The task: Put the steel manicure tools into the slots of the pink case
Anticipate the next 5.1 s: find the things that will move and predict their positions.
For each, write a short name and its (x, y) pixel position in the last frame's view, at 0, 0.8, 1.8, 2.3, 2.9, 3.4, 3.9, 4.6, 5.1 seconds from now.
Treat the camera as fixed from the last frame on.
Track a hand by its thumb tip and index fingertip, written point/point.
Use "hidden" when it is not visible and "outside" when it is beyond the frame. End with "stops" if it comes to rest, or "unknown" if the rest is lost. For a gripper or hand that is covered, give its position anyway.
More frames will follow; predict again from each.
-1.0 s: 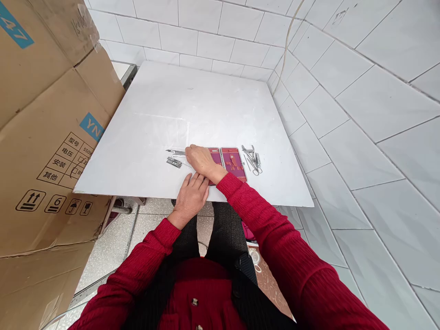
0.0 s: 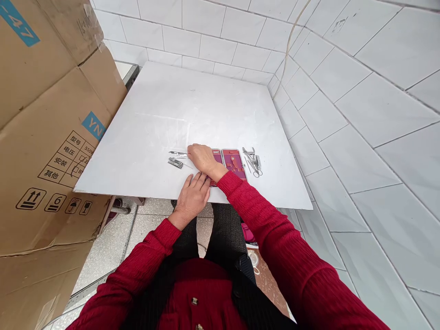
flat steel manicure tool: (181, 153) (186, 153) (182, 151) (183, 152) (187, 152) (194, 145) (202, 148) stops
right hand: (191, 152)/(190, 154) (193, 153)/(194, 154) (191, 154)/(190, 155) (191, 154)/(189, 155) (192, 155)/(192, 155) (197, 151)/(198, 151) (202, 153)/(202, 146) (202, 154)/(204, 152) (201, 152)/(203, 154)

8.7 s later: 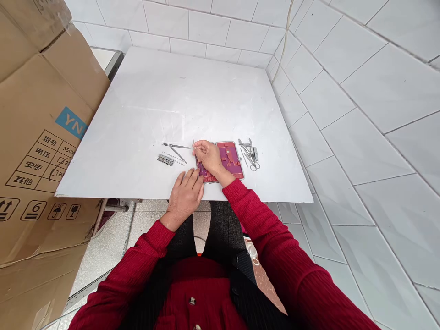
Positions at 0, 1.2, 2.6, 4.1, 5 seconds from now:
flat steel manicure tool: (195, 148) (204, 145) (204, 150) (205, 149) (211, 147)
right hand: (194, 149)/(193, 148) (202, 144)/(202, 145) (206, 143)/(201, 140) (211, 152)/(201, 149) (218, 151)/(209, 148)

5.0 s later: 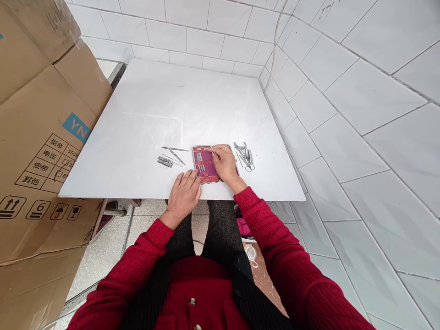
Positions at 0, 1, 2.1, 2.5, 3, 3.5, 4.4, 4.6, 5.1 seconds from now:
slim shiny steel manicure tool: (177, 157) (177, 157) (177, 157) (177, 157) (178, 150) (178, 149) (191, 153) (194, 153) (203, 154)
right hand: (215, 154)/(206, 151) (178, 163)/(178, 165) (183, 157)/(183, 159) (183, 151)/(182, 153) (180, 153)/(183, 153) (183, 150)/(183, 152) (191, 151)/(191, 153) (193, 153)/(194, 153) (203, 155)/(204, 156)

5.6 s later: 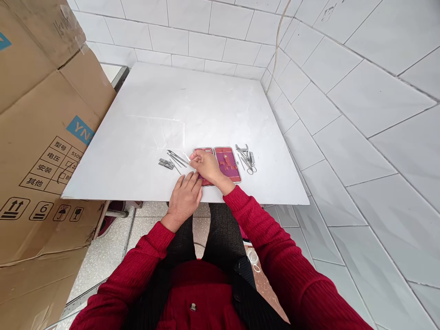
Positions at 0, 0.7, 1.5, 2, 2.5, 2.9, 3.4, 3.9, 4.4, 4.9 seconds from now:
slim shiny steel manicure tool: (192, 160) (196, 156) (211, 148) (197, 156) (183, 155) (179, 155) stops
left hand: (199, 189)/(204, 179) (199, 189)/(204, 180) (200, 188)/(203, 180) (200, 188)/(204, 180) (200, 188)/(203, 179) (200, 189)/(203, 179) (200, 188)/(201, 187) stops
right hand: (191, 163)/(190, 161) (197, 157)/(197, 156) (208, 151)/(209, 149) (197, 160)/(194, 157) (189, 157)/(184, 156) (188, 158)/(184, 157) (176, 166)/(177, 166) (180, 165)/(179, 166) stops

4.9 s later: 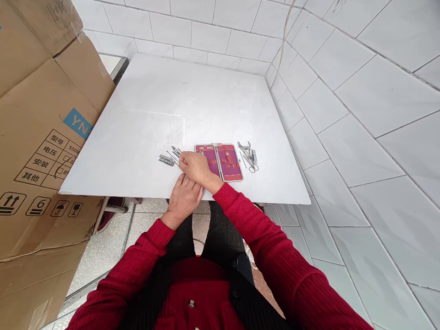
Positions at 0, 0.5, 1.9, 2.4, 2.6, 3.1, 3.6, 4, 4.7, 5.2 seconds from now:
right hand: (184, 161)/(181, 165) (183, 162)/(181, 165) (184, 162)/(183, 165) (184, 162)/(183, 165) (184, 162)/(183, 165) (184, 161)/(183, 164) (184, 161)/(183, 164) (183, 161)/(183, 164) (183, 161)/(181, 164) (210, 146)/(209, 150)

